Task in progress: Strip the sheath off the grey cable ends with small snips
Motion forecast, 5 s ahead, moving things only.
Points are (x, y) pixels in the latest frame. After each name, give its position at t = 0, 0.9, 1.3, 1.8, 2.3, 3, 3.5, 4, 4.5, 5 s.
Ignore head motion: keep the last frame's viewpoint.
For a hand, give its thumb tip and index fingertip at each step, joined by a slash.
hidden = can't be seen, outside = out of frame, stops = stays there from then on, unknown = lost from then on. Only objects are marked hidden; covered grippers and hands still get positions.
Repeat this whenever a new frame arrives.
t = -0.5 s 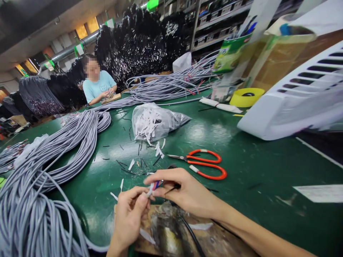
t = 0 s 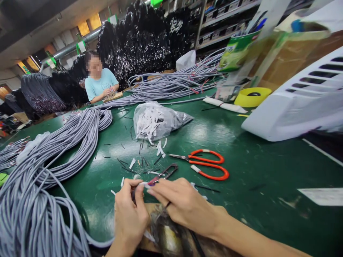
grey cable: (144, 186) (137, 190) (132, 182) (131, 180) (131, 192) (131, 194) (138, 194) (133, 182) (135, 192) (138, 185)
small black snips: (165, 173) (165, 173) (165, 173) (157, 179) (150, 190) (162, 184) (159, 185) (158, 188) (160, 185) (162, 189)
thin metal pick: (167, 205) (170, 196) (165, 186) hidden hidden hidden hidden hidden hidden hidden
left hand: (140, 184)/(144, 187) (137, 184)/(139, 188) (130, 180)/(135, 186) (131, 182)/(130, 171) (132, 198)/(134, 209) (136, 193)/(140, 190) (146, 189)/(150, 192) (137, 182)/(139, 181) (138, 183)/(139, 181) (142, 183)/(143, 181)
right hand: (156, 186)/(151, 196) (149, 193)/(170, 203) (152, 181)/(162, 194) (166, 173)/(158, 178) (144, 188)/(144, 199) (150, 182)/(148, 187) (146, 179)/(153, 193) (147, 185)/(145, 191) (144, 182)/(144, 186) (147, 179)/(144, 183)

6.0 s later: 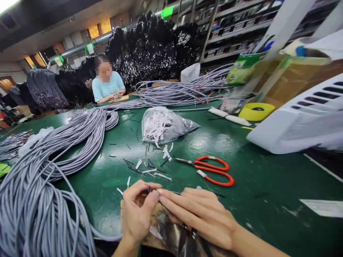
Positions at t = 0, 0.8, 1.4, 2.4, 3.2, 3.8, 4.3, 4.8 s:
grey cable: (148, 190) (155, 190) (156, 189) (149, 188) (150, 182) (149, 185) (155, 186) (145, 181)
small black snips: (188, 239) (189, 237) (191, 235) (192, 233) (191, 203) (196, 235) (194, 184) (173, 180)
left hand: (156, 191)/(161, 189) (162, 189)/(162, 190) (162, 191)/(163, 188) (157, 182)/(157, 191) (153, 180)/(155, 180) (153, 184)/(154, 189) (158, 186)/(156, 185) (156, 185)/(148, 176)
right hand: (173, 213)/(155, 199) (181, 210)/(164, 199) (179, 211)/(168, 199) (179, 205)/(169, 197) (170, 183)/(166, 183) (186, 206)/(169, 198) (166, 179)/(169, 178) (164, 187)/(162, 179)

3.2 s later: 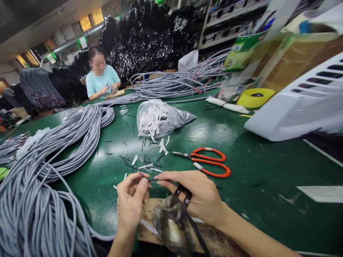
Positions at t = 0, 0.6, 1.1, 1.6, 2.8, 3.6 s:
grey cable: (142, 180) (141, 183) (147, 183) (139, 178) hidden (142, 187)
small black snips: (181, 200) (186, 232) (185, 180) (167, 175) (217, 179) (217, 179)
red-handled scissors: (203, 159) (203, 159) (203, 159) (203, 159) (170, 178) (169, 188)
left hand: (145, 178)/(148, 177) (145, 181)/(147, 186) (151, 183)/(149, 182) (150, 182)/(142, 173) unknown
right hand: (161, 180)/(158, 180) (177, 203)/(160, 195) (158, 176)/(161, 174) (158, 183)/(157, 175) (154, 191)/(154, 175) (164, 181)/(164, 185)

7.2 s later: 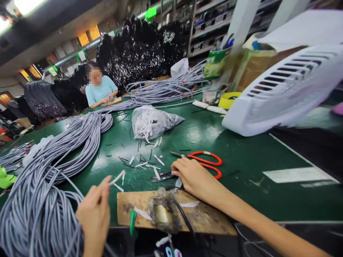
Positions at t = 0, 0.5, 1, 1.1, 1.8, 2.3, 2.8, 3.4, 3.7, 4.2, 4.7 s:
grey cable: hidden (138, 173) (135, 171) (134, 170) (137, 174) (132, 171) (135, 174) (136, 175) (136, 173) (130, 174) (132, 173)
thin metal pick: hidden (149, 161) (152, 160) (153, 171) hidden hidden (150, 175) (149, 174) (149, 171) hidden hidden
right hand: (175, 169)/(175, 176) (132, 161)/(140, 172) (142, 159)/(142, 163) (142, 164)/(143, 174) (140, 176)/(141, 189) (140, 167)/(143, 175) (140, 167)/(143, 178) (140, 168)/(141, 177) (138, 170)/(138, 178) (138, 164)/(138, 169) (137, 166)/(138, 171)

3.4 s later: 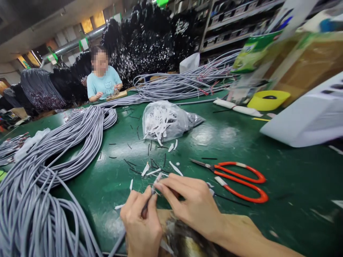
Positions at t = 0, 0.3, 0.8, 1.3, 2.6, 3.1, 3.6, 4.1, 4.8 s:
grey cable: (152, 191) (153, 189) (143, 188) (147, 188) (129, 182) (147, 188) (149, 192) (145, 190) (151, 188)
thin metal pick: (174, 194) (175, 192) hidden hidden (184, 190) (165, 185) (168, 188) (171, 188) (187, 187)
left hand: (149, 195)/(156, 191) (149, 193)/(156, 190) (139, 189)/(149, 198) (143, 191)/(153, 198) (125, 183)/(131, 190) (148, 188)/(150, 199) (149, 190)/(146, 205) (143, 188)/(146, 202) (155, 191)/(155, 191)
right hand: (161, 185)/(159, 195) (161, 189)/(157, 197) (157, 177)/(155, 183) (157, 181)/(155, 187) (156, 191)/(162, 198) (148, 183)/(148, 190) (149, 195)/(143, 186) (146, 187)/(151, 191) (159, 179)/(166, 190)

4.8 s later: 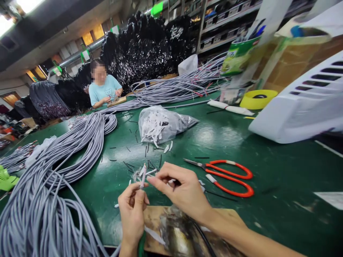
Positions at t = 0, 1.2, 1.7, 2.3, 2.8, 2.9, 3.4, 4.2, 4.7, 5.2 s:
grey cable: (142, 184) (143, 195) (143, 186) (144, 188) (145, 190) (146, 190) (133, 185) (144, 189) (143, 183) (142, 189)
thin metal pick: (170, 182) (169, 188) (167, 190) (167, 186) (166, 183) (166, 183) (163, 183) (159, 182) (165, 177) (162, 176)
left hand: (145, 186)/(148, 188) (146, 181)/(150, 193) (142, 187)/(141, 190) (145, 192)/(146, 183) (144, 192)/(138, 192) (145, 193)/(142, 194) (136, 188)/(134, 193) (144, 192)/(146, 199) (141, 194)/(149, 181) (139, 191)/(135, 183)
right hand: (148, 176)/(155, 186) (147, 186)/(139, 189) (150, 178)/(146, 177) (152, 177)/(154, 182) (150, 176)/(154, 185) (149, 177)/(156, 187) (172, 152)/(186, 165) (148, 183)/(146, 190) (151, 176)/(149, 181) (150, 174)/(150, 179)

